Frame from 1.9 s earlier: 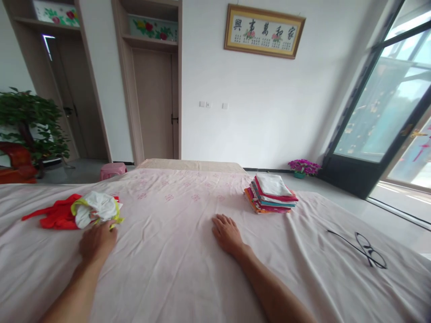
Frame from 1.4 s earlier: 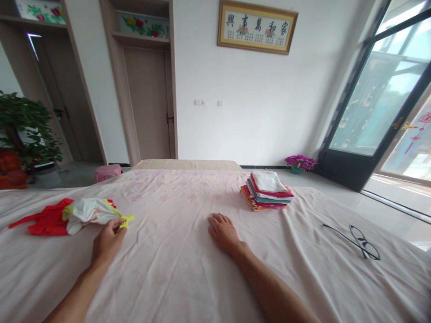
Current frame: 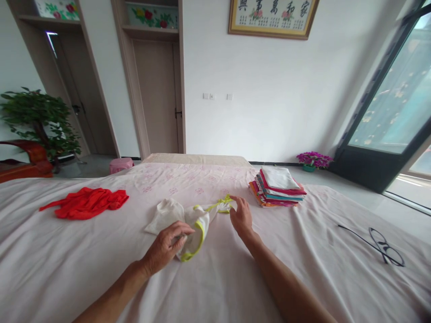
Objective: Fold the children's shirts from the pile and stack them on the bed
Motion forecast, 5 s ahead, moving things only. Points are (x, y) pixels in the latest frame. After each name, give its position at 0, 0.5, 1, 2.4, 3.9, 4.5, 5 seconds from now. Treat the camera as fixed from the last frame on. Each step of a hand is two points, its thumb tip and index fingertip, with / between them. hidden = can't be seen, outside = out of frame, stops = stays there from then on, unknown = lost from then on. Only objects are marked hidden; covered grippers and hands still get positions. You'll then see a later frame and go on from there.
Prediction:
white child's top with yellow-green trim: (189, 223) (189, 226) (190, 223) (196, 161) (190, 217) (194, 218) (193, 214)
left hand: (185, 236)/(191, 233) (156, 212)/(162, 207) (164, 203)/(171, 199) (147, 146)/(147, 145) (166, 207)/(162, 199) (188, 197)/(185, 190) (184, 208)/(180, 199)
right hand: (235, 210)/(230, 197) (215, 256)/(207, 246) (227, 239)/(216, 241) (246, 143)/(246, 141) (226, 214)/(228, 204) (205, 197)/(208, 189) (201, 207)/(206, 197)

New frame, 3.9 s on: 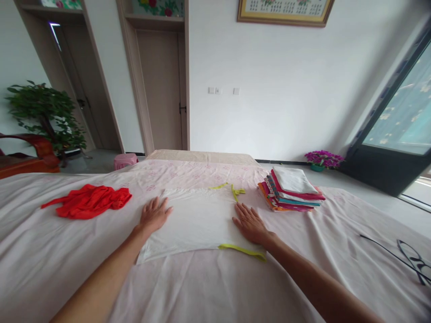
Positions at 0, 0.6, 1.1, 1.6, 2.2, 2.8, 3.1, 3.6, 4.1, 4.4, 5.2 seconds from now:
white child's top with yellow-green trim: (197, 222) (200, 223) (199, 218) (200, 221) (199, 218) (202, 222) (198, 220) (197, 221) (199, 210) (200, 206) (197, 214)
left hand: (170, 208)/(166, 199) (193, 198)/(191, 190) (189, 210)/(185, 200) (163, 236)/(164, 219) (219, 261)/(221, 237) (272, 287)/(271, 265) (241, 292)/(249, 268) (144, 263)/(155, 262) (158, 212)/(159, 209) (164, 201)/(164, 198) (145, 231)/(155, 233)
right hand: (235, 219)/(236, 207) (212, 198)/(215, 190) (208, 210)/(212, 199) (245, 224)/(245, 211) (262, 226)/(266, 229) unknown

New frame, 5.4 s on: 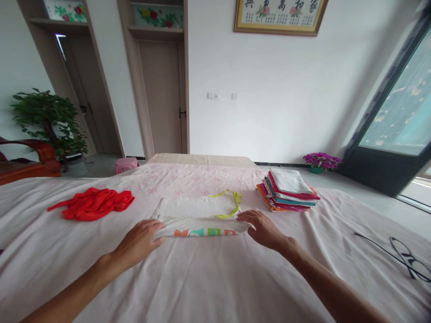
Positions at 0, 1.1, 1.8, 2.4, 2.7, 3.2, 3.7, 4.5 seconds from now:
left hand: (161, 236)/(168, 229) (160, 216)/(159, 214) (185, 223)/(189, 215) (180, 226)/(176, 212) (174, 223)/(169, 211) (165, 198)/(167, 192) (162, 199)/(163, 199) (152, 219)/(155, 217)
right hand: (250, 229)/(235, 220) (212, 225)/(208, 212) (204, 244)/(196, 228) (218, 230)/(216, 214) (227, 220)/(226, 210) (234, 190)/(231, 186) (239, 194)/(232, 190) (249, 218)/(244, 218)

